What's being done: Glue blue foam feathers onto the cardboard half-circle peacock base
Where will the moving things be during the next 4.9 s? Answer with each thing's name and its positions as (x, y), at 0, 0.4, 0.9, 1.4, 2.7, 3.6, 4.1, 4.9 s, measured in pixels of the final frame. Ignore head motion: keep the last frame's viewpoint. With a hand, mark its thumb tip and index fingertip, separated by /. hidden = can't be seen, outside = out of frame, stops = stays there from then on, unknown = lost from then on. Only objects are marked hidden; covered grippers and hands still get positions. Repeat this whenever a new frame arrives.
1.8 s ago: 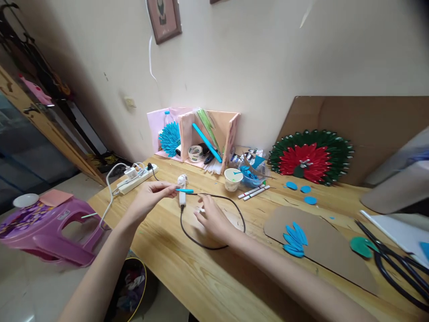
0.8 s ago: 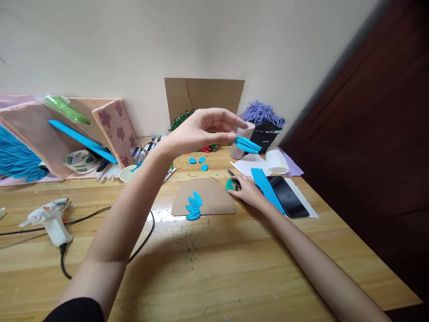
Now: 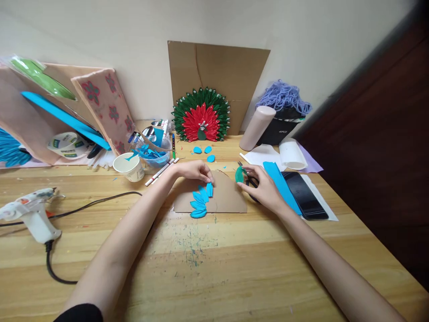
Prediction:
green peacock body cutout: (240, 176) (226, 190) (217, 198) (218, 198) (211, 201) stops
right hand: (239, 183)/(241, 169) (229, 200)/(228, 182) (220, 208)/(217, 190) (221, 208)/(218, 190) (213, 213)/(210, 199) stops

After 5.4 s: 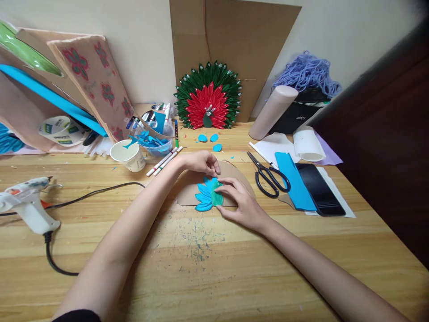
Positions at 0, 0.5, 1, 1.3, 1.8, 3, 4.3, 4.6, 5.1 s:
green peacock body cutout: (217, 194) (218, 195) (217, 196) (217, 195) (217, 196) (250, 181) stops
left hand: (217, 178)/(219, 175) (211, 170)/(209, 177) (213, 207)/(218, 192) (196, 193)/(196, 204) (196, 197)/(190, 212) (216, 219)/(225, 209) (194, 190)/(200, 183) (181, 181)/(173, 161) (197, 179)/(193, 181)
right hand: (220, 206)/(215, 194) (220, 206)/(216, 195) (220, 206)/(215, 193) (220, 206)/(215, 195) (220, 205)/(215, 194) (224, 193)/(216, 192) (223, 191)/(212, 181) (228, 185)/(218, 178) (226, 186)/(224, 185)

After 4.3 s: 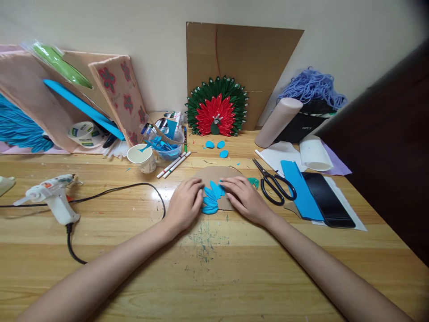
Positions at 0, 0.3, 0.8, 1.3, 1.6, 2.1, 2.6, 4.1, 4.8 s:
blue foam feather: (222, 189) (222, 189) (222, 189) (205, 157) (212, 161) (204, 160) (213, 177) (220, 153) (229, 154)
cardboard half-circle base: (219, 188) (219, 188) (219, 188) (206, 156) (216, 160) (208, 161) (216, 178) (224, 152) (232, 153)
black scissors: (271, 181) (271, 181) (271, 181) (271, 181) (271, 181) (271, 181) (271, 181) (275, 176) (274, 195)
left hand: (202, 192)/(207, 186) (189, 183)/(183, 164) (204, 182)/(201, 184) (181, 150)/(181, 150) (186, 155)/(188, 156) (183, 162)/(183, 162) (189, 164)/(192, 164) (190, 162)/(195, 155) (199, 169)/(202, 161)
right hand: (229, 195)/(218, 185) (234, 190)/(224, 183) (232, 190)/(230, 190) (248, 178)/(248, 172) (261, 172)/(247, 169) (245, 180)/(248, 168) (252, 184)/(248, 176) (275, 186)/(280, 184) (299, 195)/(258, 196)

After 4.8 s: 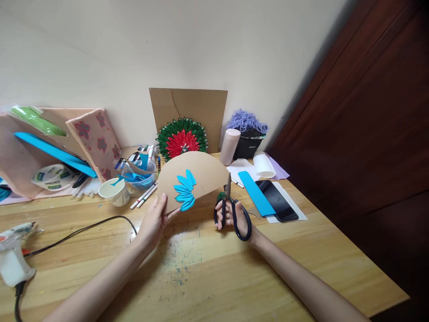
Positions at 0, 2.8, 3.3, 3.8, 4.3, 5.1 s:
blue foam feather: (190, 177) (186, 177) (186, 180) (187, 182) (183, 183) (185, 186)
cardboard half-circle base: (193, 176) (189, 178) (188, 181) (189, 184) (186, 184) (187, 188)
left hand: (167, 194)/(171, 186) (162, 186)/(168, 183) (162, 187)/(166, 185) (162, 189)/(166, 190) (157, 186)/(163, 186) (159, 189)/(164, 190)

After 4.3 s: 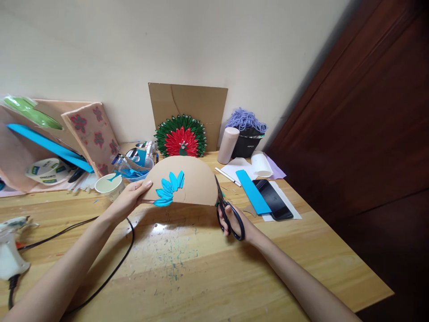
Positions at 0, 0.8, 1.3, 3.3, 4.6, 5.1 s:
blue foam feather: (180, 180) (182, 183) (178, 186) (190, 187) (203, 183) (192, 182)
cardboard half-circle base: (183, 181) (184, 185) (180, 188) (193, 186) (204, 183) (194, 181)
black scissors: (224, 206) (224, 207) (222, 209) (235, 196) (244, 192) (238, 194)
left hand: (154, 182)/(160, 183) (156, 185)/(161, 187) (152, 185)/(154, 187) (159, 191)/(168, 184) (162, 195)/(174, 215) (171, 200)/(175, 206)
right hand: (226, 205)/(220, 216) (229, 208)/(218, 220) (224, 208)/(218, 220) (223, 200)/(226, 204) (233, 192)/(235, 192) (235, 190)/(230, 197)

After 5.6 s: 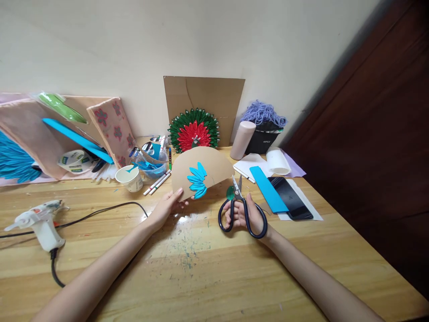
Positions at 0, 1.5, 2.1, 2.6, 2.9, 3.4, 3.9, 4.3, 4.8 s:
blue foam feather: (202, 170) (224, 181) (217, 194) (215, 196) (215, 194) hidden hidden hidden (202, 190)
cardboard half-circle base: (202, 171) (226, 182) (219, 194) (217, 196) (217, 195) (214, 210) (199, 220) (195, 221) (203, 192)
black scissors: (241, 204) (276, 186) (265, 188) (263, 189) (263, 188) (259, 191) (242, 198) (239, 199) (238, 200)
left hand: (184, 189)/(191, 192) (195, 211)/(196, 188) (199, 241)/(213, 226) (198, 239)/(214, 229) (201, 237)/(213, 224) (233, 222)/(240, 213) (213, 230)/(220, 223) (209, 231)/(219, 224) (181, 180)/(173, 163)
right hand: (247, 189)/(227, 210) (253, 187)/(258, 184) (245, 192)/(250, 189) (245, 193)/(249, 190) (243, 193)/(248, 189) (240, 195)/(246, 191) (224, 205)/(228, 201) (220, 206)/(224, 202) (234, 194)/(240, 192)

